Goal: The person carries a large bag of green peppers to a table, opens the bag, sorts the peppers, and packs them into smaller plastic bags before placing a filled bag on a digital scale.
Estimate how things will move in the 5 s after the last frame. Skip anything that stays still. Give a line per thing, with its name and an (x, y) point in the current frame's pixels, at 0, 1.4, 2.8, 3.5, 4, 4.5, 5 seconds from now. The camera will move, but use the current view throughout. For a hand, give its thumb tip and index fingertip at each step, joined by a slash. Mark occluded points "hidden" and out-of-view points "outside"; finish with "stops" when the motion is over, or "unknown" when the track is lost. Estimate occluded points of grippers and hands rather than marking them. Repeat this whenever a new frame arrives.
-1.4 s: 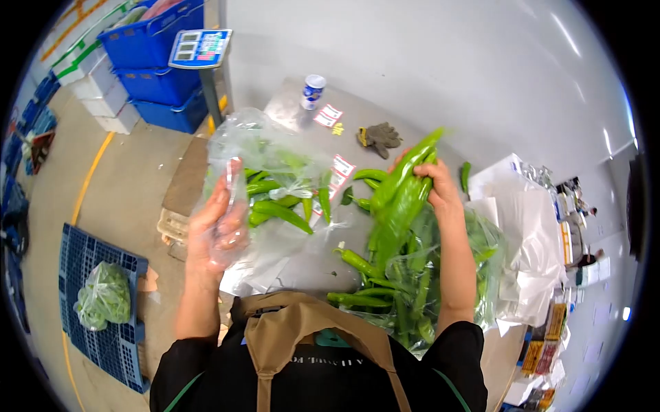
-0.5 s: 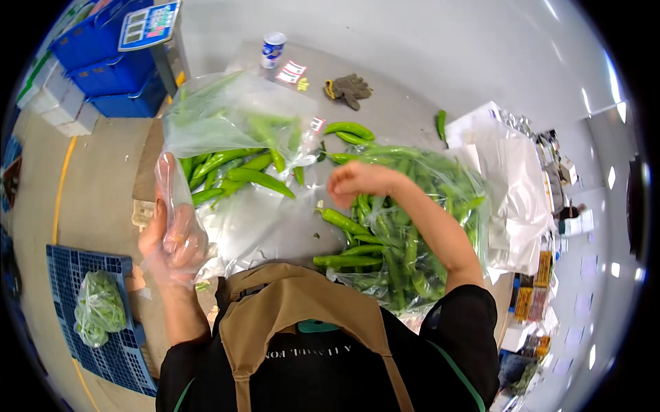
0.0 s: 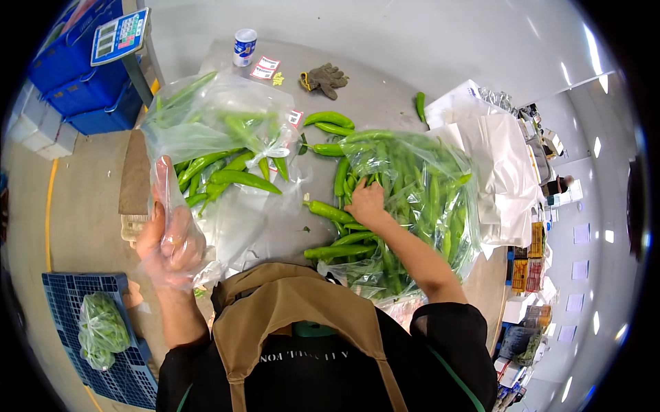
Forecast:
clear plastic packing bag: (222, 160) (190, 180) (206, 186) (213, 187) (250, 164) (249, 165) (230, 168)
large bag of green peppers: (407, 209) (407, 209) (407, 209) (407, 209) (418, 207) (426, 202) (411, 198)
handful of green peppers: (361, 191) (197, 166) hidden hidden hidden hidden hidden
handful of green peppers: hidden hidden (345, 177) (194, 181) (201, 179) stops
left hand: (155, 208)/(165, 165) (127, 234)/(134, 180) (140, 224)/(144, 176) (130, 244)/(130, 192) (152, 206)/(169, 154) (157, 194)/(173, 146) (153, 212)/(165, 163)
right hand: (348, 208)/(358, 181) (185, 167)/(177, 145) (355, 208)/(341, 185) (235, 196)/(227, 172) (378, 262)/(378, 259) (381, 205)/(384, 208) (328, 212)/(339, 187)

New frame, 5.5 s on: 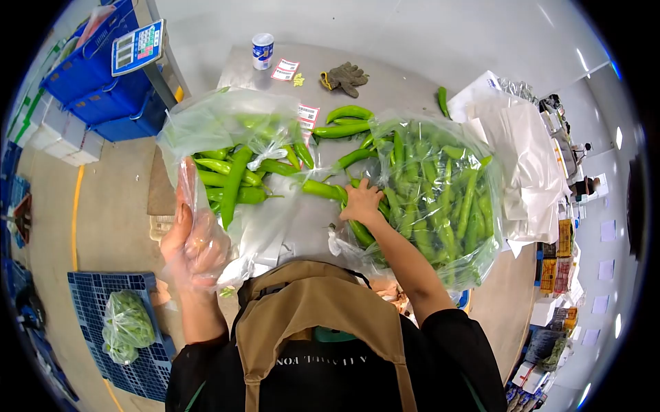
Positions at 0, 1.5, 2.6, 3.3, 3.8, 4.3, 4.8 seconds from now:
clear plastic packing bag: (233, 168) (213, 150) (220, 142) (202, 179) (208, 171) (202, 177) (204, 178)
handful of green peppers: (335, 193) (228, 183) (228, 183) (228, 183) (228, 183) hidden hidden
handful of green peppers: (345, 122) hidden (335, 120) (337, 113) (378, 80) (195, 181) (186, 189)
left hand: (179, 207)/(188, 163) (129, 227)/(145, 175) (149, 207)/(164, 158) (139, 228)/(151, 181) (158, 181)/(174, 140) (108, 234)/(117, 181) (115, 232)/(118, 181)
right hand: (348, 216)/(349, 191) (299, 134)/(284, 126) (343, 127)/(336, 114) (350, 119)/(342, 104) (354, 98)/(361, 61) (226, 163)/(201, 146) (366, 164)/(337, 131)

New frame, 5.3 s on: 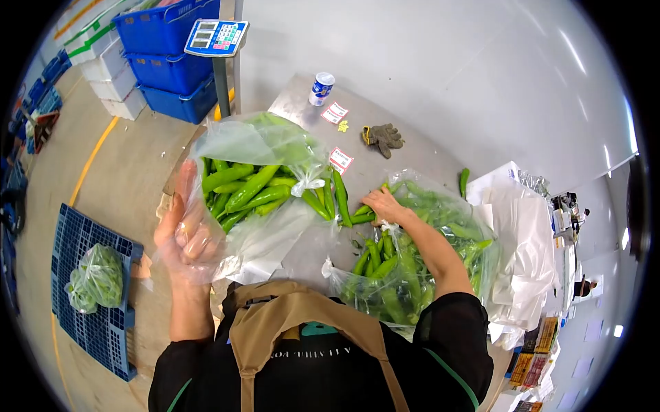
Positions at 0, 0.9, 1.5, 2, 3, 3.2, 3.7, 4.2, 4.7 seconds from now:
clear plastic packing bag: (258, 182) (254, 177) (243, 183) (264, 181) (243, 175) (252, 173) (248, 183) (252, 182) (243, 194)
handful of green peppers: (369, 211) (356, 196) (245, 186) (274, 191) hidden hidden hidden hidden hidden
handful of green peppers: hidden hidden hidden (386, 201) (350, 184) (273, 199) (254, 209) (254, 209) hidden
single long green pepper: (341, 196) (341, 196) (341, 196) (341, 196) (341, 196) (341, 196) (341, 189) (341, 184) (264, 202)
left hand: (174, 198)/(191, 160) (189, 171)/(207, 138) (161, 203)/(182, 177) (183, 183)/(206, 160) (190, 176)/(210, 152) (196, 180)/(214, 155) (172, 198)/(186, 171) (181, 188)/(197, 163) (189, 213)/(208, 177)
right hand: (374, 221)/(363, 199) (376, 215)/(366, 182) (256, 182)/(249, 163) (399, 207)/(394, 189) (353, 203)/(357, 178) (302, 213)/(292, 183) (308, 171)/(302, 169) (348, 193)/(348, 201) (292, 210)/(300, 185)

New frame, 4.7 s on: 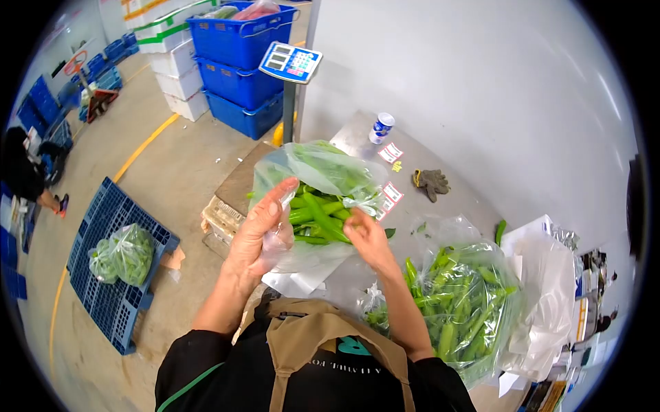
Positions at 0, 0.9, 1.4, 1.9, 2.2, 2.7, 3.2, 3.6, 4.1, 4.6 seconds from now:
clear plastic packing bag: (318, 204) (284, 176) (243, 153) (249, 159) (252, 156) (256, 168) (258, 174) stops
single long green pepper: (325, 218) (252, 173) hidden hidden hidden hidden hidden hidden hidden hidden
left hand: (276, 206)/(292, 183) (172, 177)/(180, 175) (152, 100)/(156, 106) (169, 111)/(181, 113) (176, 107)/(189, 109) (193, 116)/(204, 120) (202, 130)/(204, 136) (199, 126)/(188, 124) (321, 189)/(325, 181) (410, 332)/(421, 323)
right hand: (348, 230)/(357, 210) (304, 47)/(309, 40) (308, 59)/(314, 54) (290, 81)/(291, 77) (299, 78)/(299, 74) (306, 104)/(306, 101) (295, 115)/(300, 109) (340, 146)/(345, 133) (452, 312)/(469, 305) (411, 290)/(417, 274)

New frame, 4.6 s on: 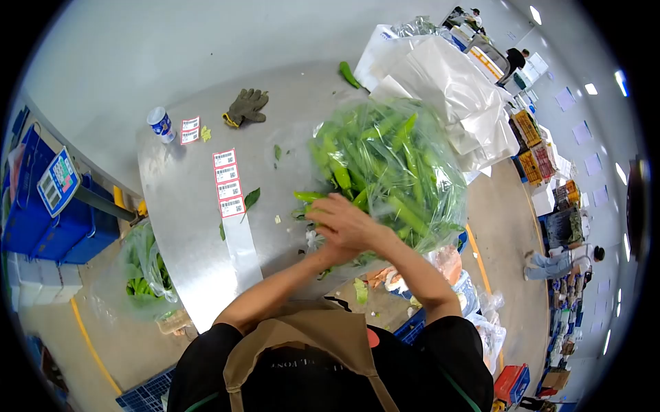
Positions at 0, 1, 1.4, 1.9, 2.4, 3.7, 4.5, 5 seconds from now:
bunch of long green peppers: hidden (331, 203) (316, 201) (275, 173) (178, 234) (145, 283) (147, 282) (140, 269)
left hand: (367, 241)/(367, 225) (305, 223)/(312, 205) (280, 223)/(289, 203) (239, 231)/(241, 206) (198, 253)/(199, 235) (139, 281)/(148, 278) (145, 287)/(152, 291) (135, 259)/(145, 255)
right hand: (325, 227)/(313, 213) (352, 199)/(368, 159) (349, 188)/(357, 158) (328, 197)/(314, 151) (213, 252)/(185, 220) (143, 282)/(149, 284) (147, 273)/(143, 260) (138, 231)/(137, 230)

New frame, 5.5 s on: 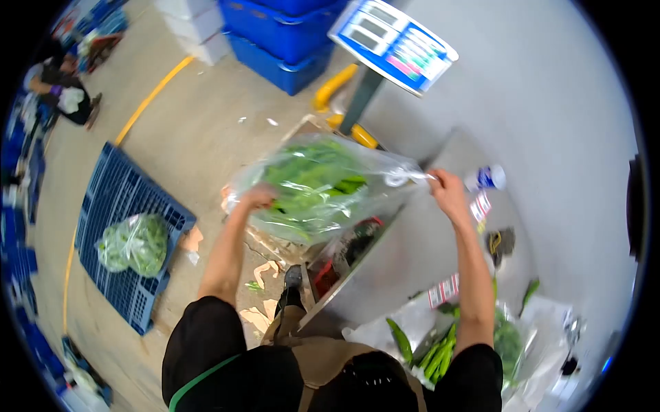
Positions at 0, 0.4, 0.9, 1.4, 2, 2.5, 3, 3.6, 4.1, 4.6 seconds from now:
clear plastic packing bag: (315, 188) (320, 188) (305, 184) (305, 184) (305, 184) (305, 184) (305, 184) (298, 189) (292, 187) (309, 186)
bunch of long green peppers: hidden (456, 360) (457, 367) (455, 365) (481, 363) (454, 352) (326, 262) (293, 191) (296, 202) (296, 202)
left hand: (271, 199)/(268, 203) (320, 224)/(315, 225) (448, 347)/(441, 345) (446, 358)/(442, 362) (474, 348)/(472, 347) (446, 307)/(462, 303) (320, 234)/(342, 228) (280, 178)/(277, 179) (249, 145)/(234, 133) (313, 226)/(319, 210)
right hand: (430, 179)/(427, 173) (405, 330)/(417, 312) (436, 370)/(449, 366) (433, 375)/(455, 362) (463, 372)/(483, 346) (447, 351)/(467, 300) (322, 259)/(326, 222) (310, 203)/(308, 170) (322, 176)/(335, 158) (383, 203)/(379, 202)

